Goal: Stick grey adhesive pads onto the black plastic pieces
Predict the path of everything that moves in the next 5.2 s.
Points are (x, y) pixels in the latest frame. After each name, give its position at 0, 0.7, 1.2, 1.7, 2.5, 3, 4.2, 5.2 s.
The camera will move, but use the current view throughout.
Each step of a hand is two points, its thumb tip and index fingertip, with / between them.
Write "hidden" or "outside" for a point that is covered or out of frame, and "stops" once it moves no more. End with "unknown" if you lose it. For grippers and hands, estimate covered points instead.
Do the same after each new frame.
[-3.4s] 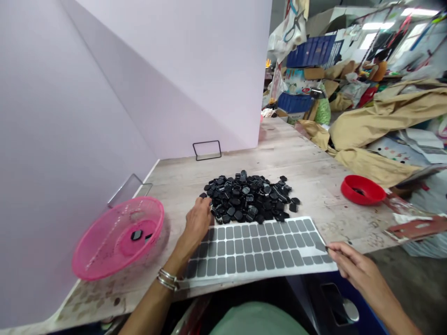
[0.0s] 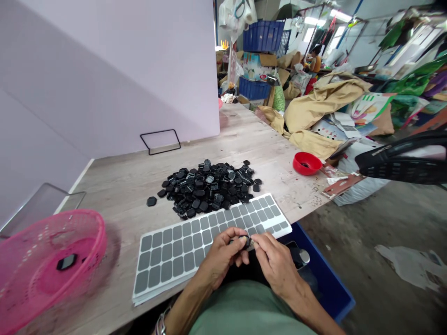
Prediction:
small metal blade tool: (255, 241) (257, 242) (259, 244) (261, 247) hidden hidden (284, 225) hidden
left hand: (247, 238)/(247, 237) (238, 223)/(253, 235) (253, 253)/(254, 237) (252, 256)/(251, 241) (248, 257)/(247, 240) (248, 256)/(248, 239) (234, 229)/(236, 228) (244, 247)/(252, 250)
right hand: (260, 246)/(248, 240) (264, 244)/(254, 242) (265, 245)/(256, 244) (258, 247)/(259, 251) (260, 243)/(253, 245) (257, 245)/(253, 249) (286, 229)/(281, 228) (266, 223)/(271, 231)

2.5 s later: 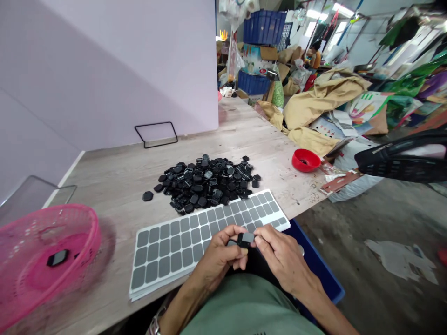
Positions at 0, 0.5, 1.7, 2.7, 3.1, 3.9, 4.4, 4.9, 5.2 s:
grey adhesive pad: (248, 237) (244, 238) hidden hidden hidden (31, 284) stops
black plastic piece: (243, 241) (244, 240) hidden hidden hidden (32, 285) stops
grey adhesive pad: hidden hidden hidden hidden (267, 222) (250, 240) (247, 260) (247, 232) (240, 234)
black plastic piece: hidden hidden hidden hidden hidden (202, 227) (241, 241) (241, 235) (240, 236)
small metal blade tool: hidden hidden (283, 221) hidden hidden hidden (257, 263) (254, 233) (258, 230)
left hand: (248, 252)/(247, 236) (248, 252)/(248, 235) (233, 225)/(235, 224) (243, 243)/(252, 245) (68, 225)/(62, 218) (204, 215)/(201, 217) (251, 251)/(248, 231) (251, 245)/(245, 229) (250, 245)/(244, 230)
right hand: (260, 238)/(253, 241) (257, 241)/(252, 245) (284, 225)/(280, 224) (265, 219)/(269, 227) (271, 222)/(268, 221) (258, 237)/(247, 225) (255, 257)/(240, 240) (260, 234)/(250, 230) (255, 237)/(244, 234)

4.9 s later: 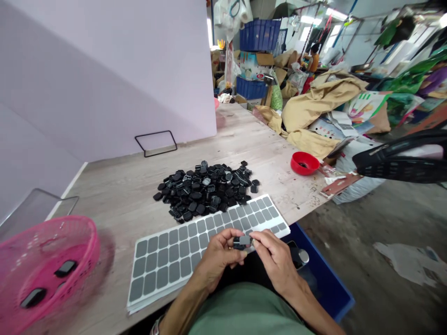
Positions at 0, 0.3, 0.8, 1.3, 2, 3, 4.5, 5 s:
black plastic piece: hidden hidden hidden hidden hidden (236, 219) (241, 241) (246, 240)
small metal blade tool: (252, 241) (257, 238) (264, 234) (270, 230) hidden (255, 243) hidden hidden
left hand: (249, 254)/(244, 237) (248, 254)/(243, 237) (248, 251)/(242, 238) (233, 232)/(236, 234) (251, 252)/(254, 263) (234, 216)/(233, 225) (250, 251)/(245, 236) (244, 232)/(245, 234)
right hand: (258, 242)/(248, 238) (253, 245)/(242, 242) (252, 246)/(243, 246) (273, 231)/(268, 231) (259, 228)/(257, 232) (259, 244)/(248, 228) (256, 244)/(245, 240) (258, 242)/(250, 242)

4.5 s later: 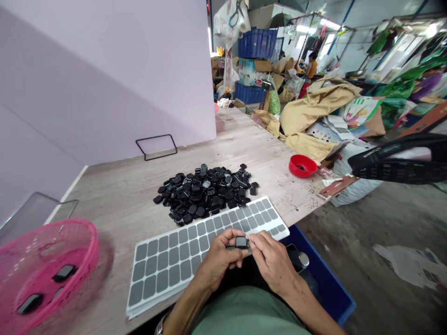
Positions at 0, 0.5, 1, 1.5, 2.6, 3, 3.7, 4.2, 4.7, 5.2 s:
grey adhesive pad: hidden hidden hidden hidden hidden (282, 218) hidden hidden (265, 266) (261, 247)
black plastic piece: hidden hidden hidden hidden hidden hidden (229, 221) (244, 233) (261, 246) (258, 251)
left hand: (249, 252)/(244, 238) (244, 234)/(245, 236) (272, 231)/(279, 223) (273, 228)/(280, 224) (275, 235)/(278, 228) (201, 215)/(204, 207) (224, 227)/(225, 227) unknown
right hand: (255, 246)/(245, 242) (258, 244)/(250, 244) (285, 208)/(280, 207) (282, 208)/(276, 209) (276, 207)/(275, 210) (290, 220)/(285, 221) (257, 242)/(248, 220) unknown

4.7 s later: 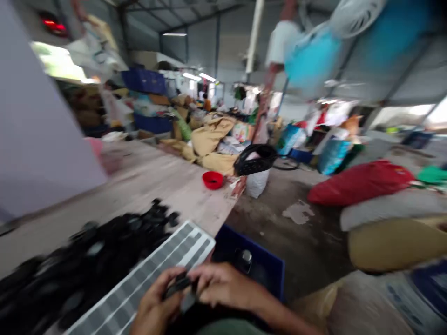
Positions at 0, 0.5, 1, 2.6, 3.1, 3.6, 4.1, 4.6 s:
grey adhesive pad: (187, 301) (181, 285) (179, 287) (178, 285) hidden hidden hidden hidden
small metal blade tool: hidden (193, 279) (191, 281) (189, 283) (211, 234) hidden hidden hidden
left hand: (190, 295)/(183, 277) (188, 298)/(181, 283) (188, 294)/(182, 281) (182, 280)/(183, 281) (173, 272)/(179, 263) unknown
right hand: (198, 304)/(186, 284) (197, 281)/(187, 282) (196, 281)/(186, 287) (196, 284)/(188, 292) (213, 235)/(211, 237) (196, 236)/(195, 239) (191, 237)/(196, 241) (203, 243)/(201, 244)

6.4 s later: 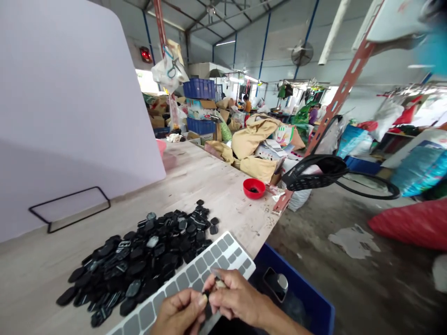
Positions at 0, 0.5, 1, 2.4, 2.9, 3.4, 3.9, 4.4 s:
grey adhesive pad: (210, 325) hidden hidden (219, 323) (221, 296) (213, 305) (212, 305) (216, 303)
small metal blade tool: (219, 284) (246, 236) (261, 209) (228, 317) (231, 293) (227, 302) stops

